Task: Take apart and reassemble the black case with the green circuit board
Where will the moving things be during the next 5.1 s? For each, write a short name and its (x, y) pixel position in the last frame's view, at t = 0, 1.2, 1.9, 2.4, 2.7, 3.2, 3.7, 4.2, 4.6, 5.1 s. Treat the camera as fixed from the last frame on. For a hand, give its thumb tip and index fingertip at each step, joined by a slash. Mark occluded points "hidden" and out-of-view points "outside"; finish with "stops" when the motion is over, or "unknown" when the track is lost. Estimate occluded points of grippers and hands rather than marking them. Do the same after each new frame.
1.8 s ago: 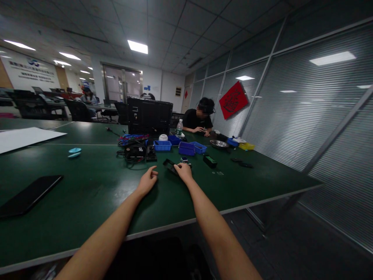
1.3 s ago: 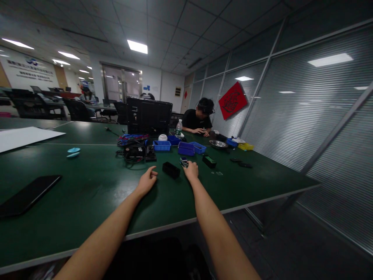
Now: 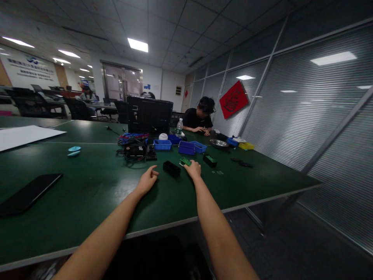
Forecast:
black plastic case: (171, 169) (164, 175) (164, 175) (165, 174) (165, 175) (165, 176) (185, 165) (190, 164) (190, 163) (185, 162)
green circuit board: (185, 163) (164, 165) (165, 167) (165, 170) (165, 170) (165, 171) (186, 161) (190, 160) (188, 161) (181, 164)
right hand: (185, 165)/(191, 161) (171, 169)/(169, 160) (171, 172)/(168, 163) (170, 173)/(168, 162) (169, 174)/(167, 164) (170, 174)/(168, 165) (185, 165)/(190, 161) (196, 163)/(197, 163) (191, 163)/(194, 162) (184, 166)/(189, 162)

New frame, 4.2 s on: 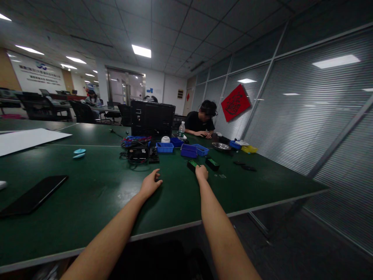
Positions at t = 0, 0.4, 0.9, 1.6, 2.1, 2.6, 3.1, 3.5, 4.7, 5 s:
black plastic case: (192, 167) (193, 166) (188, 165) (186, 164) (186, 166) (169, 170) (159, 172) (160, 171) (86, 171) (95, 170)
green circuit board: (193, 163) (191, 164) (183, 167) hidden hidden hidden hidden hidden hidden hidden
left hand: (161, 181)/(160, 170) (161, 181)/(160, 170) (161, 181)/(160, 171) (161, 181)/(160, 171) (161, 181)/(160, 171) (163, 178)/(161, 167) (162, 181)/(163, 172) (162, 179)/(163, 173) (95, 171)/(83, 169) (103, 172)/(92, 168)
right hand: (198, 166)/(199, 166) (194, 166)/(197, 165) (187, 169)/(192, 165) (185, 168)/(188, 164) (186, 166)/(190, 166) (169, 172)/(170, 166) (167, 176)/(164, 171) stops

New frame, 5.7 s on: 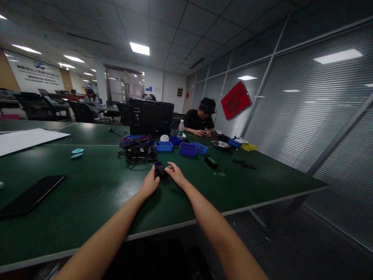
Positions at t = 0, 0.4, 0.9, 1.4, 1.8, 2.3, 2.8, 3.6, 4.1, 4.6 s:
black plastic case: (160, 170) (167, 166) (180, 162) (189, 162) (190, 163) (190, 163) (194, 165) (194, 165) (191, 163) (170, 167)
right hand: (166, 169)/(167, 163) (169, 172)/(172, 161) (180, 166)/(185, 162) (195, 161)/(194, 163) (191, 165)/(196, 162) (196, 161)/(198, 162) (181, 169)/(183, 165) (179, 166)/(181, 166) (193, 166)/(198, 163) (169, 169)/(174, 165)

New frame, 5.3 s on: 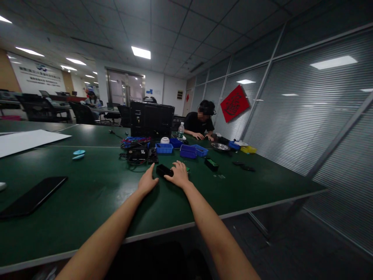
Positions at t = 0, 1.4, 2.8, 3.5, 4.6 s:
black plastic case: (164, 171) (167, 178) (178, 169) (167, 170) (127, 171)
green circuit board: (186, 169) (169, 169) (179, 166) hidden hidden
left hand: (157, 179)/(154, 164) (164, 181)/(157, 165) (162, 180)/(158, 167) (160, 178)/(157, 167) (126, 177)/(127, 169)
right hand: (165, 176)/(170, 172) (173, 173)/(172, 165) (181, 168)/(184, 169) (167, 176)/(171, 169) (168, 171)/(168, 173)

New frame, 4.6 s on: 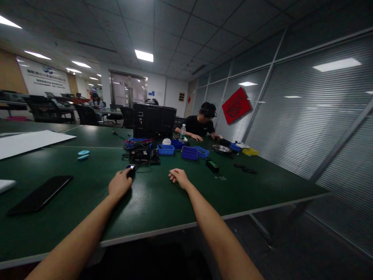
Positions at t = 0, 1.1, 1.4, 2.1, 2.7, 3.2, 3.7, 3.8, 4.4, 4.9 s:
black plastic case: (131, 171) (165, 174) (173, 169) (172, 169) (170, 177) (167, 178) (165, 181) (165, 181) (163, 181) (161, 177)
green circuit board: hidden hidden hidden (188, 167) (188, 167) (188, 167) (185, 167) (179, 169) stops
left hand: (129, 177)/(130, 169) (156, 178)/(154, 168) (150, 177)/(149, 170) (151, 178)/(150, 171) (151, 179)/(151, 172) (154, 176)/(153, 169) (158, 185)/(160, 175) (158, 185)/(160, 176) (155, 183)/(158, 179) (154, 180)/(152, 168)
right hand: (170, 172)/(170, 174) (169, 170)/(170, 167) (173, 174)/(178, 166) (175, 168)/(175, 165) (178, 166)/(176, 172) (171, 171)/(171, 176) (183, 171)/(186, 166) (182, 169)/(183, 168) (186, 166)/(185, 168) (179, 172)/(186, 171)

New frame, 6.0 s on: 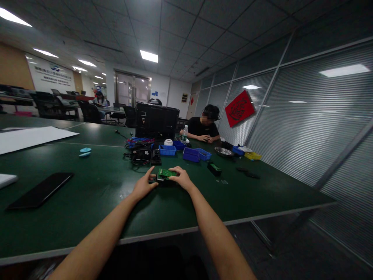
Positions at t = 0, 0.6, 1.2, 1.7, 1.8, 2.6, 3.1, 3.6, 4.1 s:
black plastic case: (163, 180) (165, 181) (183, 172) (177, 171) (177, 172) (163, 177) (150, 174) (98, 169) (102, 170)
green circuit board: (166, 174) (165, 178) (184, 168) (173, 173) hidden hidden hidden hidden hidden
left hand: (157, 184)/(153, 167) (156, 183)/(153, 167) (156, 183)/(153, 168) (156, 183)/(154, 168) (156, 183)/(154, 168) (157, 179)/(152, 168) (147, 180)/(149, 171) (103, 173)/(91, 168) (108, 174)/(95, 171)
right hand: (169, 178)/(168, 170) (170, 175)/(169, 172) (187, 170)/(189, 171) (177, 176)/(181, 171) (177, 177)/(181, 171) (169, 173)/(167, 173) (165, 178)/(163, 178) stops

